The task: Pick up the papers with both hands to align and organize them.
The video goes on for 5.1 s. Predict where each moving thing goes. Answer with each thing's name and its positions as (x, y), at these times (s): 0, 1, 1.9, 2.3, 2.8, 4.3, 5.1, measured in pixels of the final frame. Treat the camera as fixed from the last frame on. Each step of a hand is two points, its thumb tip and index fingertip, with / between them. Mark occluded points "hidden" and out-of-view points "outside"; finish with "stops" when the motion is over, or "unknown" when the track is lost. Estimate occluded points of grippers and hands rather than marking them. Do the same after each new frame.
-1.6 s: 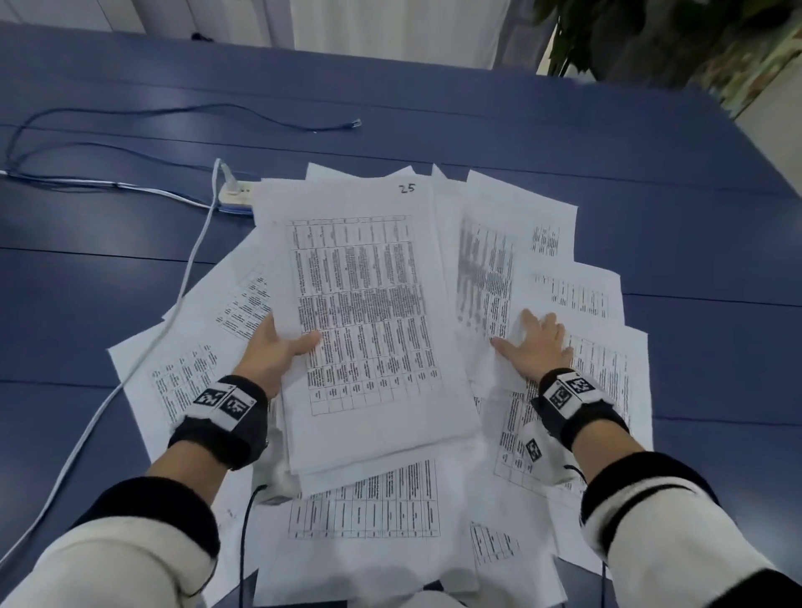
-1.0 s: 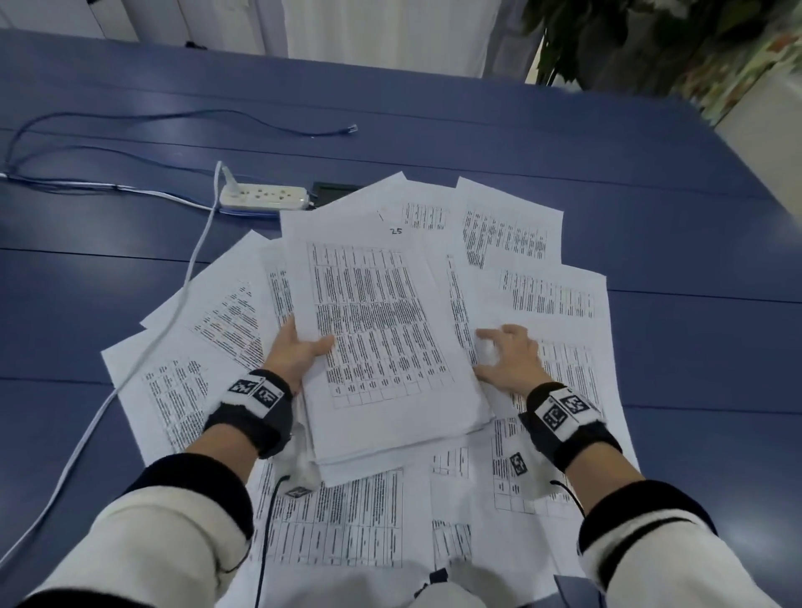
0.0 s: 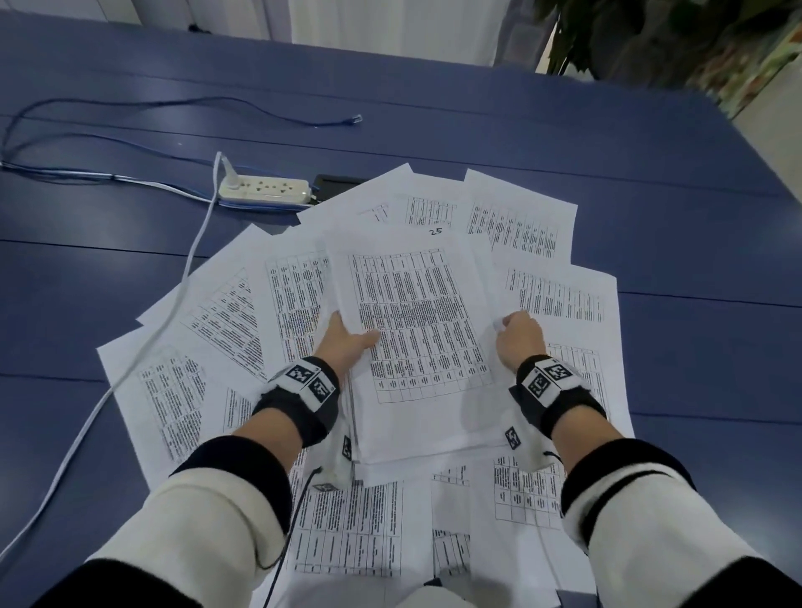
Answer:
paper stack marked 25: (416, 328) (378, 371) (376, 322) (389, 379) (351, 306) (326, 306) (299, 280)
small bunch of printed sheets: (564, 389) (541, 432) (512, 370) (497, 352) (490, 292) (512, 250) (527, 245)
left hand: (382, 327)/(345, 307) (335, 384)/(319, 355) (338, 335)/(314, 300) (352, 367)/(338, 332) (309, 319)/(287, 294) (288, 317)/(277, 296) (267, 310)/(232, 317)
right hand: (503, 333)/(507, 327) (484, 377)/(520, 340) (522, 352)/(554, 339) (513, 329)/(519, 325) (528, 301)/(530, 294) (553, 270)/(558, 263) (585, 271)/(593, 273)

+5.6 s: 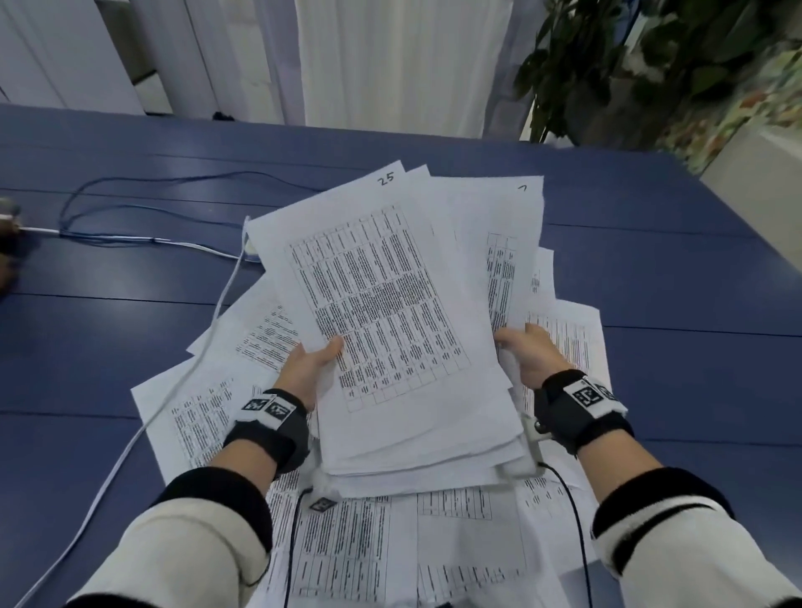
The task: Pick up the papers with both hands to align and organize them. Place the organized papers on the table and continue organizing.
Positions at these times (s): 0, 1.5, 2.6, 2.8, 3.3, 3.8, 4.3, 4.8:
paper stack marked 25: (376, 308) (421, 276) (434, 259) (438, 252) (422, 254) (414, 346) (439, 340) (437, 342)
few printed table sheets: (261, 332) (261, 332) (261, 332) (261, 332) (261, 332) (261, 332) (276, 320) (289, 366)
left hand: (346, 339)/(334, 329) (381, 260)/(356, 232) (377, 230)/(344, 204) (368, 225)/(340, 201) (358, 297)/(348, 282) (288, 362)/(221, 375) (290, 368)/(197, 372) (297, 398)/(271, 349)
right hand: (490, 340)/(486, 339) (465, 281)/(471, 248) (477, 252)/(489, 237) (484, 254)/(502, 235) (452, 306)/(461, 302) (460, 368)/(467, 361) (477, 366)/(487, 360) (478, 364)/(484, 359)

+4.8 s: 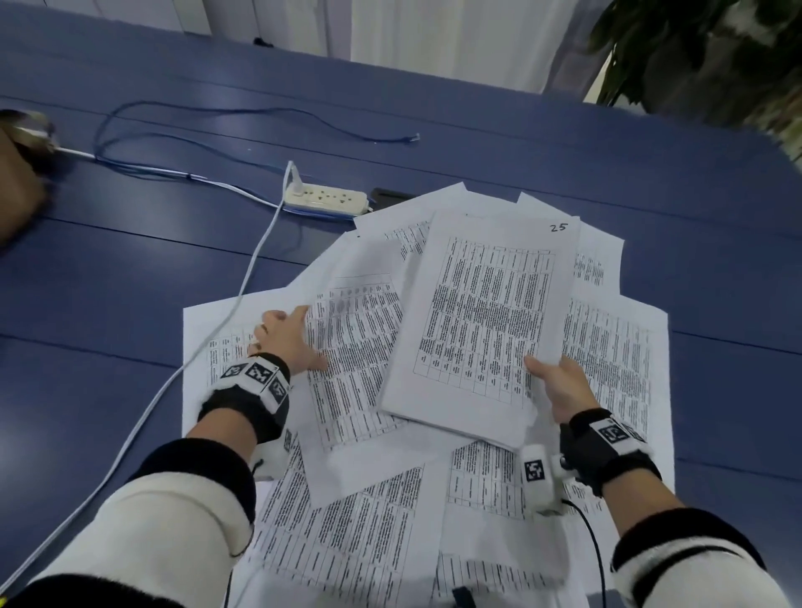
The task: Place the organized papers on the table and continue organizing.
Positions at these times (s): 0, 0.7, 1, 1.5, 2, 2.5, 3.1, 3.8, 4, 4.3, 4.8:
paper stack marked 25: (482, 326) (488, 330) (483, 345) (441, 397) (408, 392) (399, 391) (309, 302) (434, 359) (454, 363) stops
few printed table sheets: (353, 364) outside outside (337, 533) hidden hidden hidden hidden hidden hidden hidden
printed table sheets: hidden hidden hidden hidden (527, 395) (523, 396) (531, 398) (526, 363) hidden hidden hidden
left hand: (329, 366)/(305, 311) (299, 372)/(283, 319) (314, 412)/(286, 346) (359, 380)/(336, 368) (369, 389)/(350, 364) (358, 392)/(344, 373) (268, 331)/(257, 316) (387, 345)/(358, 327) (411, 349)/(378, 326) (414, 349)/(385, 323) (407, 369)/(395, 331)
right hand: (526, 357)/(531, 351) (527, 377)/(552, 367) (527, 392)/(536, 381) (492, 426)/(510, 411) (515, 402)/(511, 396) (536, 388)/(556, 379) (583, 400)/(586, 389) (532, 371)/(523, 378) (525, 382)/(531, 372) (531, 388)/(534, 374) (516, 396)/(521, 380)

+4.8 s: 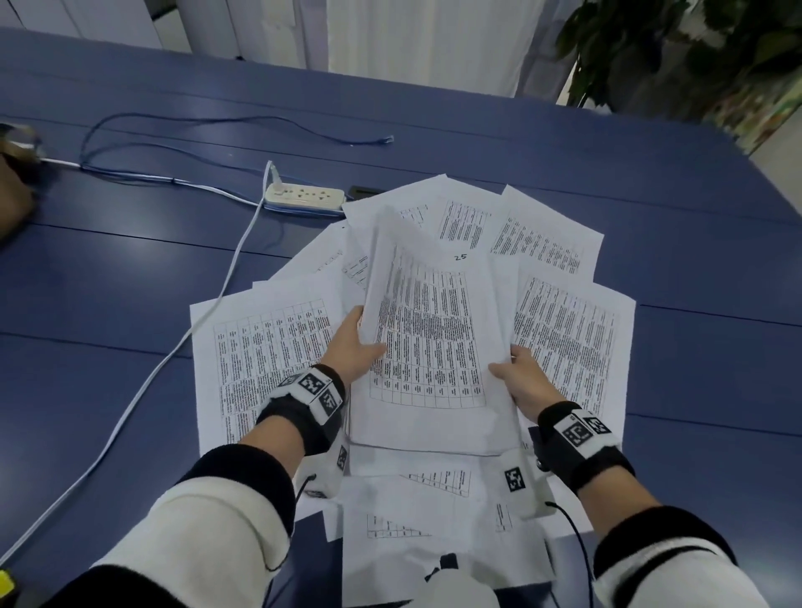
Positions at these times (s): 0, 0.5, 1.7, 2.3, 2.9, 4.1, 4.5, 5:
paper stack marked 25: (429, 338) (411, 320) (446, 114) (436, 190) (444, 156) (442, 225) (441, 235) (456, 229)
left hand: (385, 345)/(374, 312) (361, 336)/(356, 313) (353, 191)/(359, 162) (372, 249)/(364, 255) (383, 152)/(366, 133) (305, 50)/(322, 81) (384, 152)/(324, 96) (406, 133)/(367, 30)
right hand: (489, 367)/(494, 354) (480, 324)/(484, 321) (516, 189)/(529, 146) (491, 250)/(498, 220) (501, 190)/(514, 183) (493, 201)/(509, 170) (491, 199)/(511, 175) (518, 207)/(536, 184)

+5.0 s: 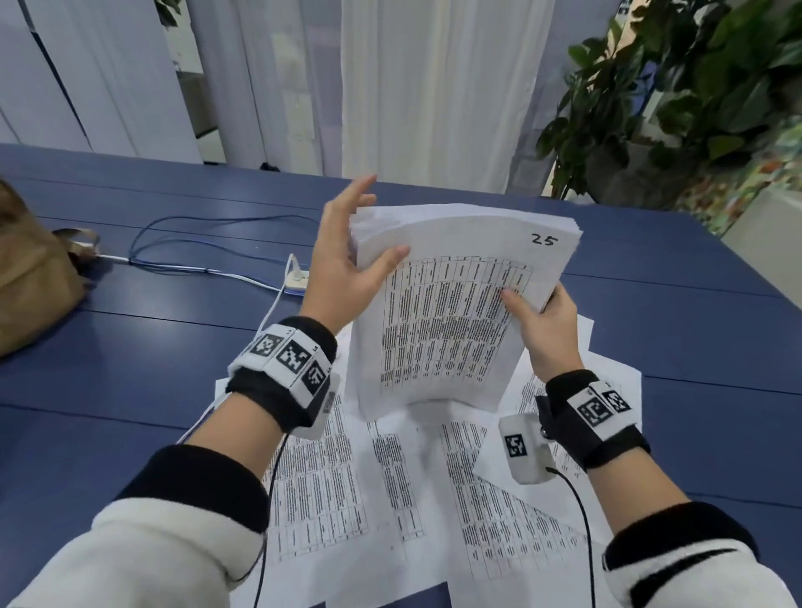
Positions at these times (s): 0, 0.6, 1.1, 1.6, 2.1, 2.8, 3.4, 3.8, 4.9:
paper stack marked 25: (449, 313) (448, 315) (449, 312) (448, 309) (447, 303) (443, 307) (421, 324) (397, 448) (394, 437)
left hand: (405, 244)/(376, 181) (394, 238)/(388, 211) (395, 287)/(340, 238) (403, 275)/(376, 252) (395, 225)/(388, 213) (395, 315)/(381, 298) (375, 338)/(362, 320) (336, 446)/(334, 427) (309, 432)/(304, 427)
right hand: (501, 293)/(514, 275) (501, 289)/(511, 272) (506, 279)/(509, 267) (510, 268)/(525, 256) (507, 245)/(543, 217) (496, 285)/(502, 269) (465, 341)/(472, 326) (442, 450)/(451, 438) (451, 432)/(455, 412)

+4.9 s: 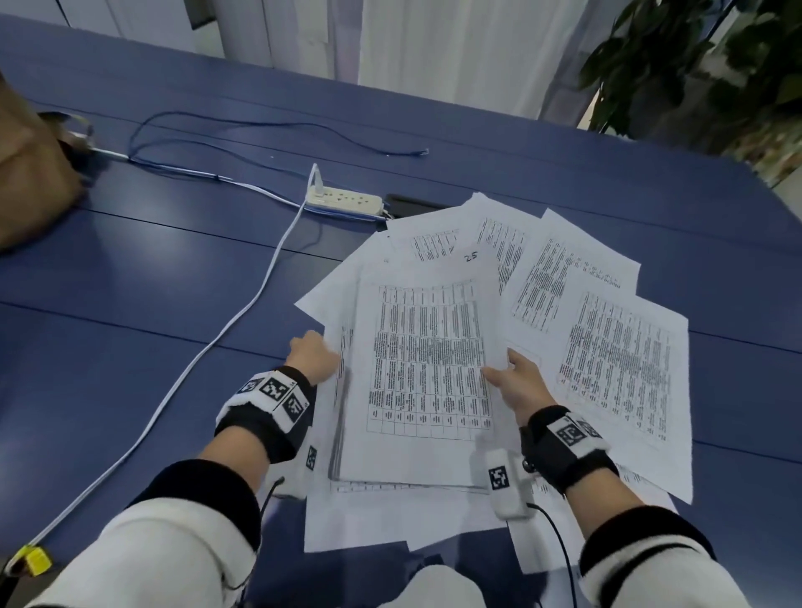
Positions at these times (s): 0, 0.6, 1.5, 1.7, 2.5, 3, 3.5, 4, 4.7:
paper stack marked 25: (424, 370) (394, 381) (371, 346) (357, 363) (320, 324) (303, 280) (314, 263) (397, 366) (412, 370)
fan of loose printed sheets: (570, 307) (570, 307) (570, 307) (570, 307) (592, 320) (602, 328) (595, 331) stops
left hand: (335, 357)/(328, 352) (347, 364)/(339, 350) (304, 340)/(310, 308) (301, 346)/(301, 318) (268, 331)/(272, 314) (269, 312)/(274, 303) (292, 294)/(292, 284) (345, 344)/(321, 337) (361, 353)/(352, 324)
right hand: (485, 369)/(489, 350) (447, 370)/(462, 348) (444, 344)/(458, 325) (425, 366)/(424, 335) (463, 375)/(456, 341) (463, 369)/(463, 331) (436, 375)/(428, 350) (489, 367)/(466, 337) (496, 379)/(475, 340)

